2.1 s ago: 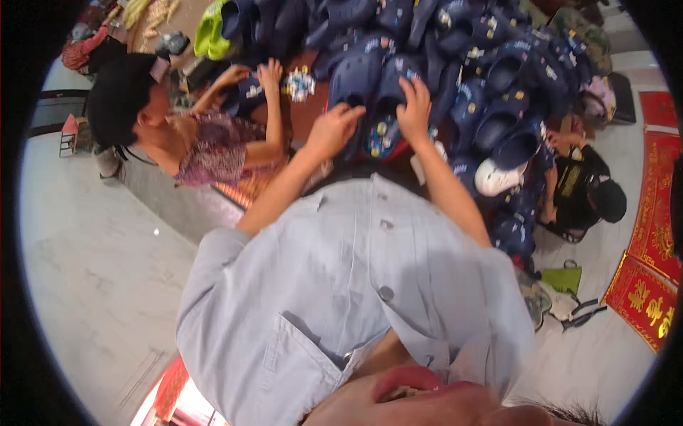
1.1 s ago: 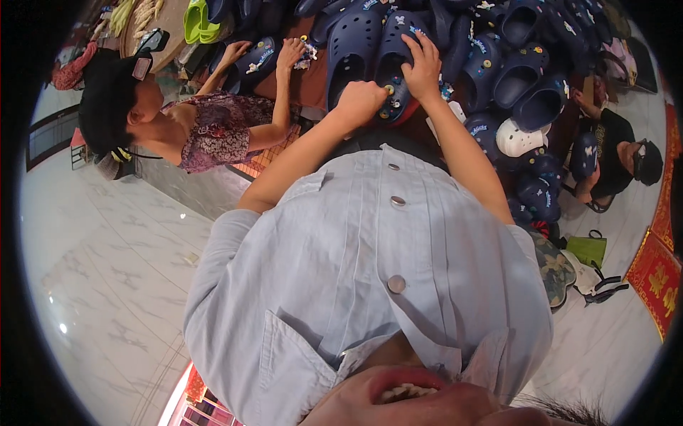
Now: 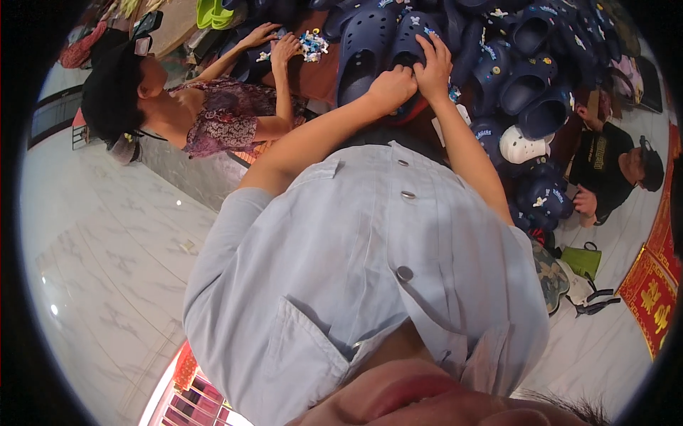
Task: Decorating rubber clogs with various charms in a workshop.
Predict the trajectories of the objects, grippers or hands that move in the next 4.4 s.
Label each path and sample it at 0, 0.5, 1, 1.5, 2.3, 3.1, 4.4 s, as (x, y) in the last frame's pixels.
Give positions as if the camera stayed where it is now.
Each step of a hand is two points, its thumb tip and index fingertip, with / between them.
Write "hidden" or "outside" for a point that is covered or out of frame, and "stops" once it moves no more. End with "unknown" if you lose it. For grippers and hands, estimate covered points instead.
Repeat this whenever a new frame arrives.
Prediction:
small yellow shoe charm: hidden hidden (347, 45) (358, 33) (374, 18) stops
left hand: (404, 90)/(406, 84) (400, 92)/(403, 85) (345, 46)/(349, 40) (349, 17)/(351, 15) (375, 16)/(368, 12) stops
right hand: (418, 63)/(419, 38) (420, 63)/(420, 38) (386, 90)/(377, 76) (374, 82)/(377, 75) stops

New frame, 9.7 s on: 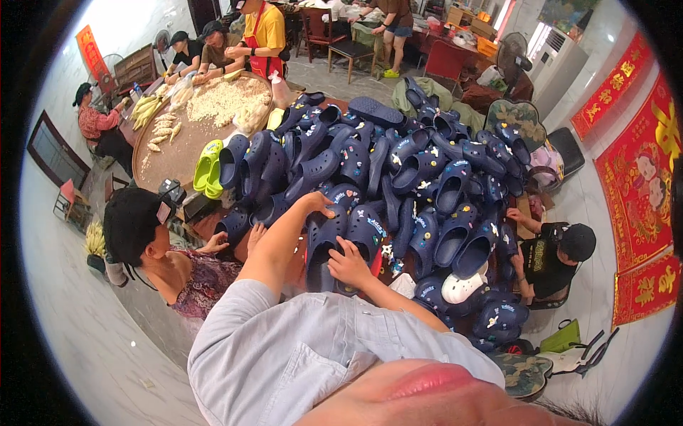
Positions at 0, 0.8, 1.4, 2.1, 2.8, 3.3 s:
left hand: (332, 222)/(332, 205) (337, 215)/(328, 201) (335, 214)/(326, 201) (330, 273)/(337, 266) (344, 287)/(352, 279) (345, 287)/(348, 279)
right hand: (331, 268)/(334, 263) (333, 266)/(337, 261) (331, 268)/(333, 262) (345, 245)/(342, 235) (348, 252)/(329, 248) (350, 253)/(333, 247)

